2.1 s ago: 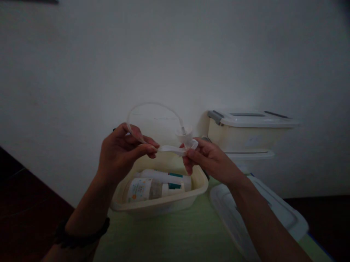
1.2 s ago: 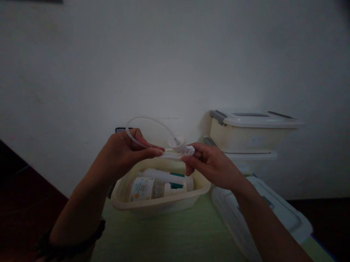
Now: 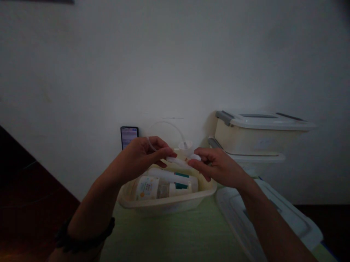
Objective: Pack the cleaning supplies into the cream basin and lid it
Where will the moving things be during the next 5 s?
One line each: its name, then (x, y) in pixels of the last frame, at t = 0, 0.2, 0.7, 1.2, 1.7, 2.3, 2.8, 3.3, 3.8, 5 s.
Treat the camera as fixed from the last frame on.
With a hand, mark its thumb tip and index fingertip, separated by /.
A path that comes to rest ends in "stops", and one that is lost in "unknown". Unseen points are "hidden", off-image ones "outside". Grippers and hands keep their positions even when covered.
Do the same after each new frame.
white spray trigger head with tube: (188, 156) (191, 155) (194, 154) (192, 156) (189, 161) (184, 162) (183, 164) (180, 171) (181, 169) (184, 162)
left hand: (174, 151)/(172, 157) (176, 159)/(181, 169) (175, 148)/(169, 133) (177, 155)/(182, 163) (164, 151)/(161, 144) (164, 173)/(165, 156) (166, 180)/(167, 153) (165, 172)/(165, 160) (160, 173)/(163, 175) (156, 152)/(155, 164)
right hand: (189, 163)/(191, 168) (191, 164)/(193, 170) (193, 160)/(200, 167) (191, 165)/(195, 171) (190, 168)/(188, 165) (187, 159)/(185, 162) (188, 157)/(186, 162) (184, 174)/(182, 170) (190, 170)/(190, 175) (184, 149)/(181, 151)

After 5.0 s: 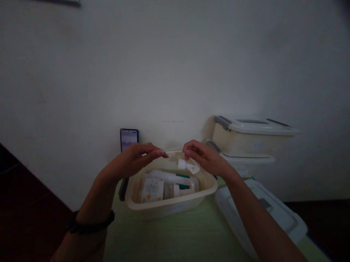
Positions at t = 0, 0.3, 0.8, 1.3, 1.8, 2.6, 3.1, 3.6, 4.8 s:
white spray trigger head with tube: (188, 164) (189, 157) (193, 159) (193, 165) (187, 149) (189, 155) (194, 153) (184, 161) (189, 168)
left hand: (161, 155)/(160, 167) (169, 158)/(154, 171) (183, 166)/(167, 179) (186, 171)/(185, 180) (182, 157)/(173, 167) (179, 170)/(185, 179) (176, 167)/(176, 147) (157, 165)/(162, 162) (158, 167)/(159, 162)
right hand: (187, 152)/(184, 154) (194, 142)/(186, 146) (217, 134)/(193, 156) (217, 134)/(205, 163) (203, 137)/(185, 145) (194, 148)/(185, 151) (194, 147)/(188, 150) (187, 157)/(184, 156) (196, 163)/(190, 164)

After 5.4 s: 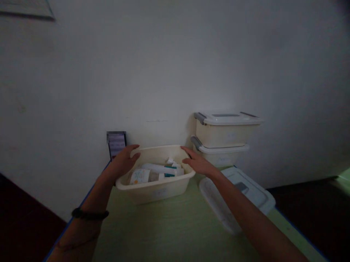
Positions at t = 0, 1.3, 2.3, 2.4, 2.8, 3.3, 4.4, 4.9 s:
white lid with grey handle: (236, 193) (237, 197) (160, 143) (160, 143) (160, 147) (159, 155) (162, 163) (161, 163)
cream plastic basin with grey latch: (156, 178) (154, 185) stops
right hand: (183, 160)/(178, 148) (242, 198)/(232, 194) (187, 133)/(188, 120) (189, 129)/(185, 122) (188, 131)/(182, 126) (183, 140)/(181, 134) (180, 149)/(181, 145) (178, 149)/(176, 145)

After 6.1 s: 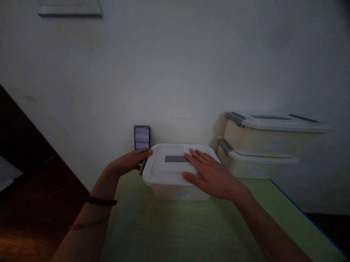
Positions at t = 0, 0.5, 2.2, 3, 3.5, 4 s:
left hand: (155, 151)/(157, 154) (153, 143)/(157, 153) (152, 140)/(160, 142) (153, 140)/(161, 142) unknown
right hand: (183, 174)/(185, 155) (211, 154)/(208, 145) (211, 156)/(207, 149) (211, 156)/(208, 149) (219, 154)/(209, 153) (222, 156)/(204, 157)

